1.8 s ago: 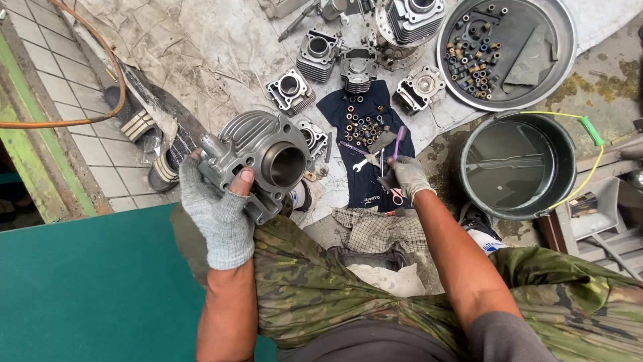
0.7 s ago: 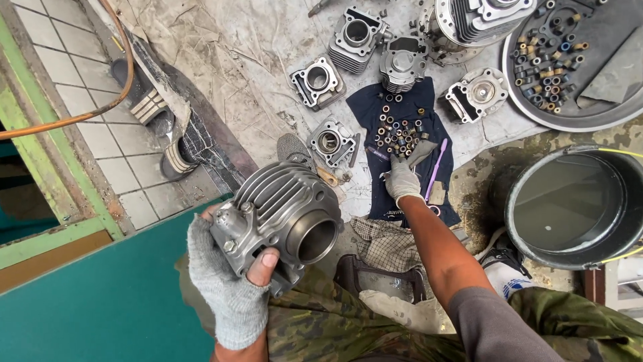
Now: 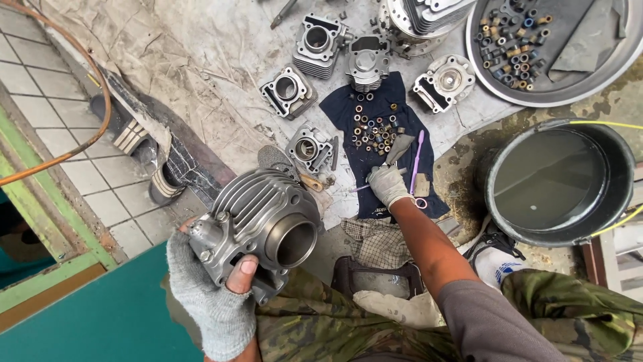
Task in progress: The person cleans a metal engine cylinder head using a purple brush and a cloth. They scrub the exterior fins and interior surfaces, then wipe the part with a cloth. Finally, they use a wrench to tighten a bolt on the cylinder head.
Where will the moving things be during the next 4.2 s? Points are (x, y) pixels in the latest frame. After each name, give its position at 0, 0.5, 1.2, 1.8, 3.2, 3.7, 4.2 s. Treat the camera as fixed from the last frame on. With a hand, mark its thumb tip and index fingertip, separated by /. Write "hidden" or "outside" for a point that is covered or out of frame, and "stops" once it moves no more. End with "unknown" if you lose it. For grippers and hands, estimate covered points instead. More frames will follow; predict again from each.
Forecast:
finned metal engine cylinder: (259, 227) (273, 228) (269, 230) (259, 236) (222, 260) (189, 314) (204, 342)
dull purple toothbrush: (364, 186) (419, 146) (417, 191) (423, 143) (376, 211) (340, 319) (291, 344)
left hand: (246, 256)/(196, 222) (257, 253)/(211, 222) (253, 255)/(206, 223) (245, 261)/(191, 223) (221, 270)/(168, 257) (168, 348)/(134, 313) outside/(125, 324)
right hand: (378, 176)/(373, 178) (423, 160)/(422, 156) (405, 196)/(411, 196) (417, 155)/(419, 147) (397, 213)/(383, 204) outside/(389, 318) (336, 361)/(316, 331)

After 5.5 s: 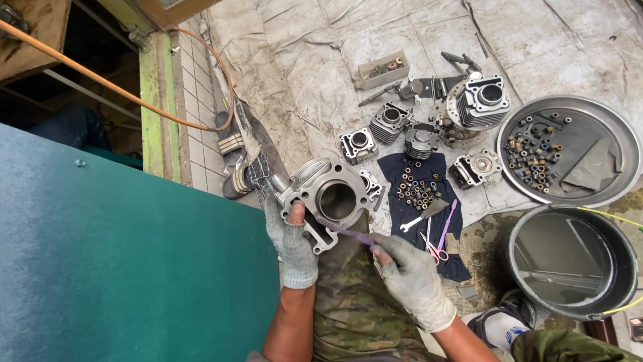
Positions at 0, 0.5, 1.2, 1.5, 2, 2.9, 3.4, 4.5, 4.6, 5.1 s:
finned metal engine cylinder: (321, 199) (323, 198) (322, 204) (313, 213) (312, 221) (310, 196) (309, 178) (327, 181) (328, 176) (334, 176)
dull purple toothbrush: (352, 234) (411, 223) (368, 220) (403, 258) (380, 249) (367, 221) (358, 222) (342, 204) (341, 202) (347, 206)
left hand: (298, 203)/(274, 177) (299, 192)/(284, 168) (298, 205)/(282, 179) (295, 232)/(269, 200) (323, 251)/(273, 220) (312, 210)/(275, 168) (284, 170)/(307, 125) (323, 150)/(330, 120) (323, 145)/(327, 116) (328, 143)/(337, 121)
right hand: (375, 253)/(371, 238) (427, 254)/(423, 238) (383, 257)/(380, 229) (427, 298)/(425, 269) (412, 290)/(404, 260) (389, 260)/(382, 234) (386, 262)/(379, 238) (370, 252)/(350, 210) (368, 248)/(351, 215) (378, 270)/(362, 222)

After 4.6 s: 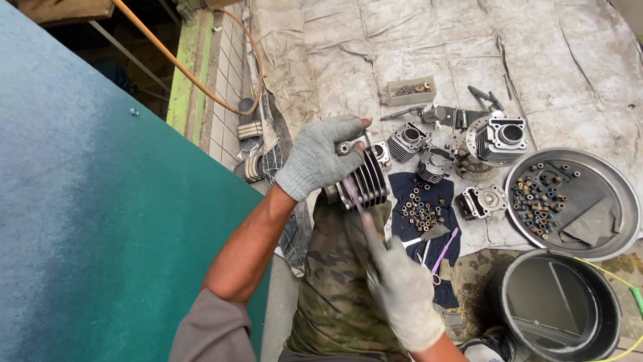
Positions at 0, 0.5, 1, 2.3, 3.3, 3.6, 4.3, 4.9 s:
dull purple toothbrush: (360, 204) (362, 210) (375, 248) (365, 221) (362, 210) (364, 225) (364, 217) (364, 218)
left hand: (358, 146)/(367, 120) (363, 145)/(376, 127) (364, 144)/(373, 126) (375, 152)/(368, 130) (370, 150)/(369, 132) (365, 147)/(362, 130) (371, 148)/(369, 129) (360, 139)/(359, 127)
right hand: (374, 254)/(368, 218) (380, 277)/(374, 228) (395, 301)/(393, 266) (384, 278)/(378, 243) (382, 274)/(376, 226) (379, 291)/(377, 246) (377, 277)/(377, 235) (380, 280)/(378, 244)

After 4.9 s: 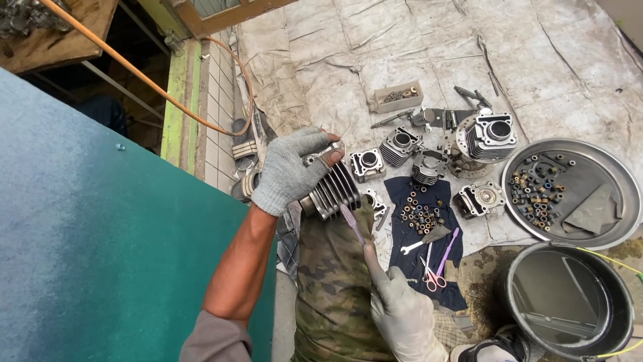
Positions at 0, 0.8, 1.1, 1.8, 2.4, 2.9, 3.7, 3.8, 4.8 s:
finned metal engine cylinder: (328, 184) (336, 190) (335, 188) (330, 189) (337, 190) (335, 191) (326, 192) (317, 196) (316, 209)
dull purple toothbrush: (356, 227) (359, 227) (360, 226) (356, 202) (363, 201) (366, 197) (351, 201) (357, 235) (373, 240)
left hand: (339, 151)/(338, 140) (353, 160)/(349, 144) (351, 156)/(348, 142) (345, 156)/(341, 142) (356, 162)/(350, 142) (351, 159)/(346, 143) (333, 161)/(338, 145) (321, 170)/(330, 151) (310, 211)/(317, 169)
right hand: (378, 288)/(371, 252) (373, 289)/(372, 246) (378, 283)/(374, 246) (370, 251)/(370, 223) (383, 245)/(373, 217) (398, 248)/(378, 217) (370, 251)/(367, 227) (381, 284)/(374, 254) (386, 277)/(385, 249)

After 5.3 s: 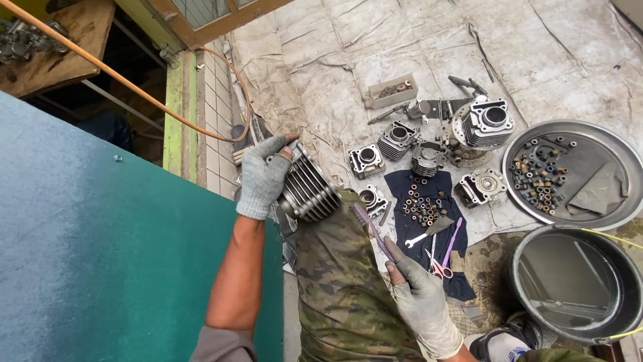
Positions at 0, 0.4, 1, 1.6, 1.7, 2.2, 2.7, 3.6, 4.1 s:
finned metal engine cylinder: (303, 186) (314, 198) (327, 181) (326, 178) (325, 177) (328, 201) (337, 201) (336, 192) (339, 191)
dull purple toothbrush: (376, 233) (361, 236) (356, 189) (369, 223) (375, 216) (349, 192) (357, 174) (360, 189) (361, 192)
left hand: (289, 149)/(299, 134) (302, 146)/(318, 149) (321, 140)/(331, 141) (311, 144)/(316, 145) (306, 145)/(320, 138) (322, 151)/(335, 153) (329, 147)/(328, 167) (314, 160)/(325, 145) (313, 159)/(323, 146)
right hand: (389, 269)/(389, 243) (388, 270)/(379, 249) (377, 221)/(367, 206) (392, 264)/(385, 242) (394, 257)/(392, 239) (358, 239)/(360, 214) (367, 216)/(370, 191) (378, 235)/(372, 210) (380, 242)/(375, 217)

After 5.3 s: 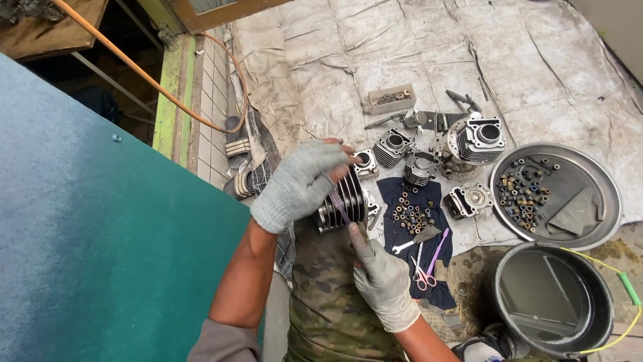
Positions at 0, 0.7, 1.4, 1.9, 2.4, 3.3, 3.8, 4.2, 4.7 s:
finned metal engine cylinder: (334, 195) (332, 183) (328, 181) (319, 185) (316, 197) (318, 195) (312, 197) (315, 195) (318, 201)
dull purple toothbrush: (343, 211) (343, 233) (346, 239) (355, 239) (360, 234) (345, 216) (335, 227) (338, 228) (338, 218)
left hand: (344, 168)/(360, 159) (353, 155)/(350, 148) (340, 140)/(340, 132) (331, 151)/(330, 141) (341, 183)/(307, 168) (332, 172)/(294, 178) (333, 217)/(319, 169) (335, 219)/(321, 170) (336, 227)/(323, 175)
right hand: (371, 258)/(357, 230) (366, 268)/(356, 250) (369, 276)/(361, 257) (372, 270)/(368, 254) (365, 275)/(367, 248) (345, 261)/(353, 232) (341, 288)/(348, 252) (348, 285)/(350, 250) (342, 270)/(347, 232)

